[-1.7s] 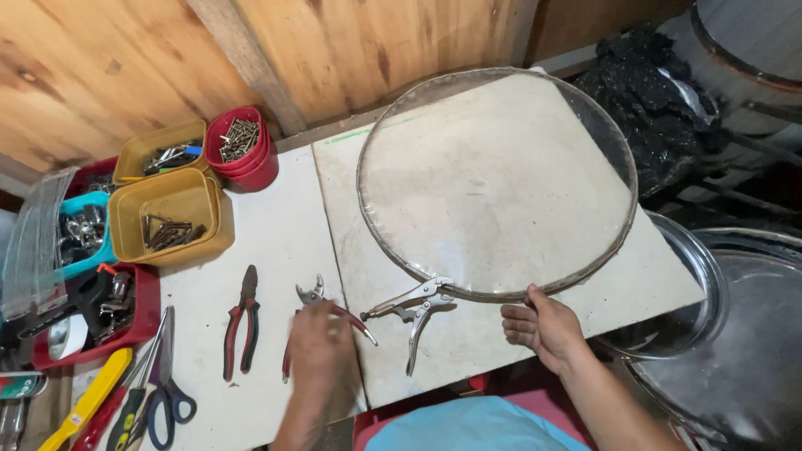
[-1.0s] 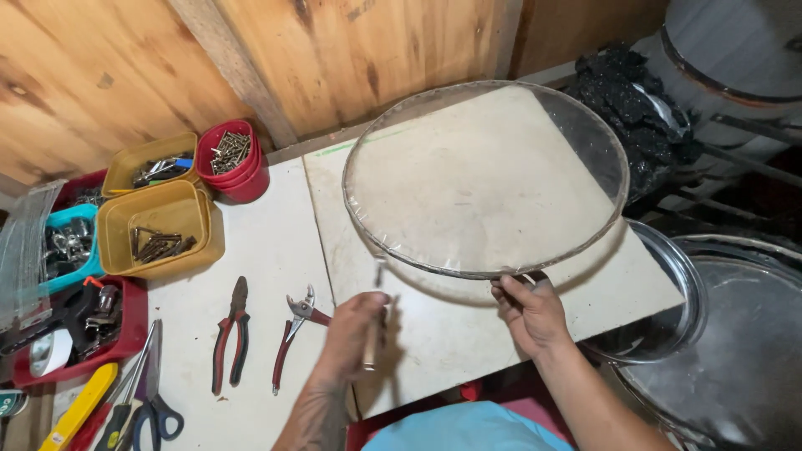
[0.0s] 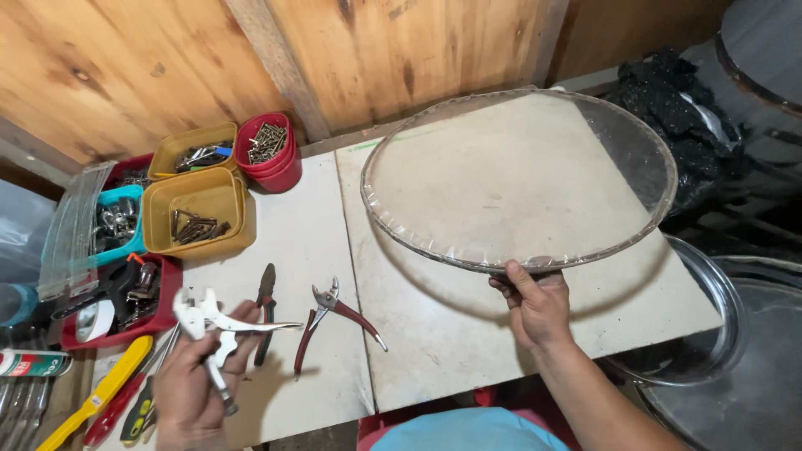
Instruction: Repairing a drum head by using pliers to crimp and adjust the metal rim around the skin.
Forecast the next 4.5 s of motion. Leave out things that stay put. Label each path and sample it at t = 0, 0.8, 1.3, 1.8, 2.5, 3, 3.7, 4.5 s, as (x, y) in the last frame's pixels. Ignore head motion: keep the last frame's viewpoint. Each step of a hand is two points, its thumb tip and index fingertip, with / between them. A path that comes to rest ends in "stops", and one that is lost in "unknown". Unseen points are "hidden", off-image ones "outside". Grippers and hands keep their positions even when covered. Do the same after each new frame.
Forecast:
clear drum head with metal rim: (519, 179) (514, 182) (502, 184) (505, 188) (501, 188) (495, 190) (506, 187) (503, 192)
silver locking pliers: (215, 331) (294, 324) (409, 317) (433, 333) (451, 330) (413, 318) (451, 329) (453, 333)
left hand: (213, 339)/(208, 305) (278, 331)/(309, 321) (407, 377)/(419, 305) (433, 398)/(430, 316) (447, 391)/(447, 307) (419, 381)/(428, 323) (448, 387)/(454, 306) (451, 388)/(460, 314)
right hand: (509, 262)/(518, 269) (499, 263)/(496, 269) (478, 268)/(478, 274) (478, 274)/(487, 279) (471, 277)/(484, 281) (439, 277)/(446, 290) (472, 272)/(484, 280) (475, 279)/(487, 287)

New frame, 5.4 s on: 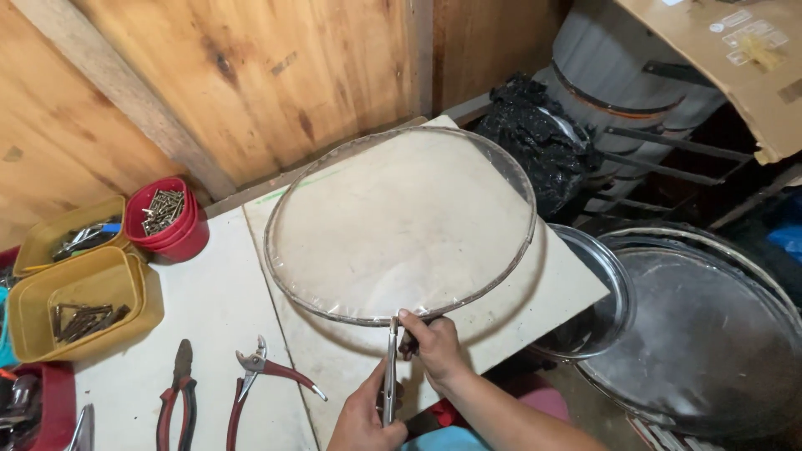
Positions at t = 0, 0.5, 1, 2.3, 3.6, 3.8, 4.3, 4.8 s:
silver locking pliers: (391, 370) (395, 370) (392, 375) (394, 381) (382, 386) (383, 386) (386, 385) (372, 391)
left hand: (396, 422)/(401, 351) (399, 422)/(407, 354) (399, 429)/(410, 379) (403, 426)/(411, 386) (381, 437)/(399, 381) (384, 434)/(402, 381) (391, 424)/(399, 408) (376, 432)/(386, 410)
right hand: (400, 312)/(398, 331) (402, 310)/(398, 327) (408, 306)/(416, 324) (404, 324)/(402, 344) (395, 334)/(401, 350) (395, 335)/(400, 351) (395, 336)/(399, 353) (396, 370)/(405, 384)

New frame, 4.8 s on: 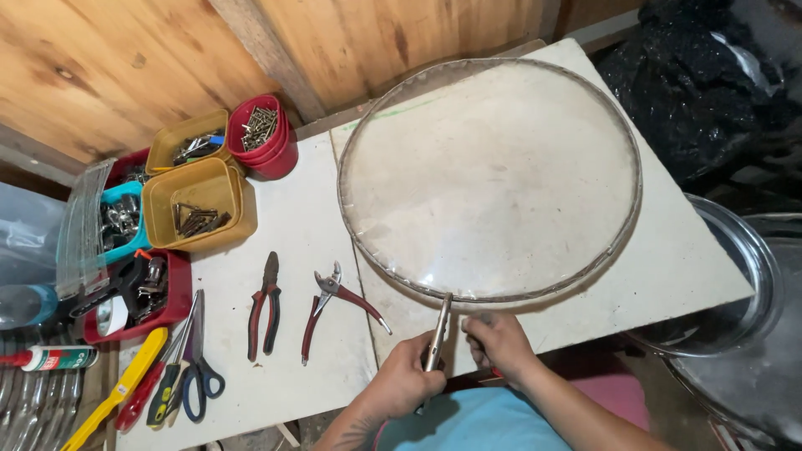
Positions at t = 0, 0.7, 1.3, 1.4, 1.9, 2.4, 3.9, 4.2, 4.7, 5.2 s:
clear drum head with metal rim: (489, 179) (494, 175) (492, 174) (490, 175) (487, 176) (489, 181) (495, 173) (503, 163) (500, 173) (501, 174)
silver locking pliers: (439, 338) (433, 326) (435, 324) (435, 325) (434, 325) (437, 333) (430, 337) (390, 334) (428, 342) (439, 339)
red-handled slip-joint pliers: (331, 292) (331, 292) (331, 292) (331, 292) (332, 290) (351, 296) stops
left hand: (437, 378)/(449, 359) (435, 352)/(442, 354) (356, 301)/(314, 289) (354, 316)/(307, 297) (317, 320)/(314, 314) (345, 318)/(328, 306) (429, 317)/(448, 347) (370, 342)/(412, 333) (429, 401)/(442, 341) (436, 396)/(451, 336)
right hand: (464, 322)/(471, 338) (411, 391)/(379, 404) (411, 399)/(401, 409) (407, 384)/(406, 402) (410, 377)/(423, 402) (411, 395)/(422, 412) (463, 287)/(462, 286) stops

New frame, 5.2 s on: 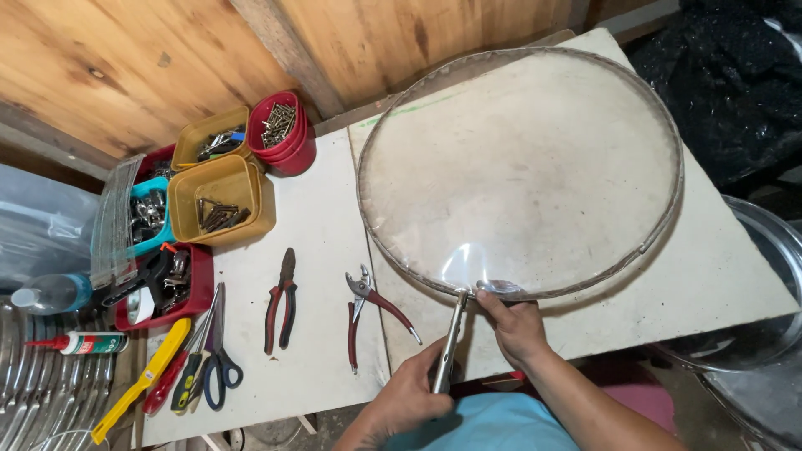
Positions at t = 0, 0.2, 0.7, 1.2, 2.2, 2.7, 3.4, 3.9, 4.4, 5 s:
clear drum head with metal rim: (520, 173) (521, 173) (521, 173) (522, 173) (518, 175) (518, 171) (498, 168) (503, 173) (514, 181) (522, 186)
silver locking pliers: (450, 343) (450, 343) (453, 343) (456, 341) (449, 338) (453, 320) (445, 319) (461, 325) (475, 336) (474, 342)
red-handled slip-joint pliers: (362, 294) (362, 294) (362, 294) (362, 294) (362, 294) (362, 294) (362, 294) (346, 297) (384, 308) (398, 305)
left hand: (445, 401)/(463, 340) (446, 402)/(463, 338) (448, 401)/(471, 344) (454, 394)/(463, 374) (451, 382)/(454, 370) (462, 344)/(455, 359) (407, 315)/(348, 299) (357, 317)/(354, 322) (383, 350)/(399, 347) (394, 341)/(385, 346)
right hand: (480, 292)/(479, 288) (480, 292)/(479, 289) (480, 293)/(481, 289) (481, 294)/(483, 289) (484, 308)/(475, 322) (431, 417)/(410, 393) (413, 385)/(420, 402) (426, 386)/(444, 406) (440, 400)/(458, 422) (443, 413)/(454, 428)

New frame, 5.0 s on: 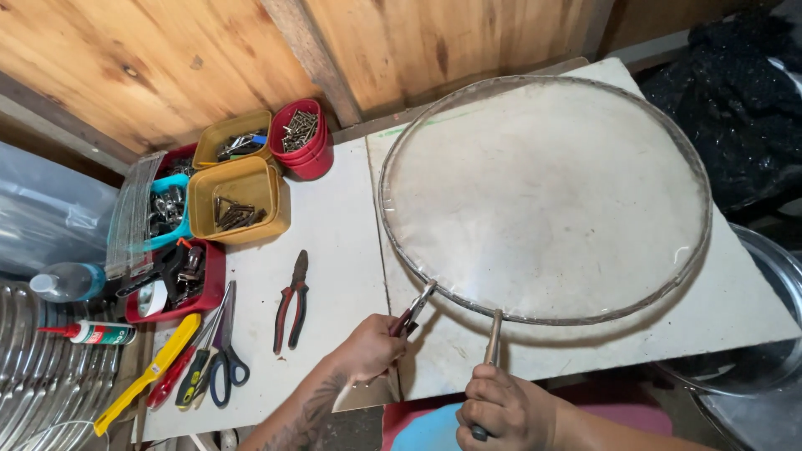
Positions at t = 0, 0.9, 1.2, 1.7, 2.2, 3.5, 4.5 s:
silver locking pliers: (493, 348) (488, 344) (488, 343) (487, 340) (480, 344) (477, 335) (474, 330)
red-handled slip-joint pliers: (415, 309) (420, 305) (428, 314) (436, 316) (431, 313) (447, 316) (396, 319)
left hand: (406, 347)/(398, 351) (406, 343)/(404, 351) (420, 352)/(415, 359) (427, 359)/(434, 359) (415, 351)/(412, 354) (432, 353)/(422, 355) (381, 342)/(380, 349)
right hand: (461, 416)/(470, 431) (448, 403)/(465, 421) (450, 401)/(464, 421) (448, 391)/(458, 416) (440, 407)/(448, 418) (438, 387)/(444, 406) (430, 399)/(431, 401)

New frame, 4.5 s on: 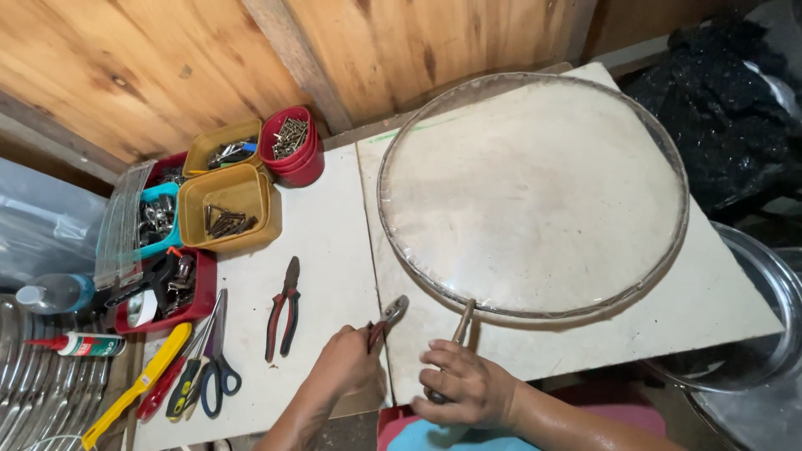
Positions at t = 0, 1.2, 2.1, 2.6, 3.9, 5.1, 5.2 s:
clear drum head with metal rim: (533, 195) (509, 205) (514, 166) (511, 180) (508, 197) (505, 204) (507, 206)
silver locking pliers: (461, 331) (430, 331) (383, 342) (432, 352) (465, 359) (453, 367) (451, 370)
left hand: (372, 345)/(370, 353) (399, 335)/(446, 324) (391, 396)/(415, 357) (430, 419)/(451, 345) (463, 423)/(478, 332) (448, 422)/(472, 351) (445, 423)/(467, 351)
right hand: (418, 400)/(419, 403) (554, 301)/(545, 324) (555, 277)/(553, 277) (513, 278)/(532, 273) (497, 289)/(513, 301) (484, 313)/(487, 332) (484, 313)/(489, 333)

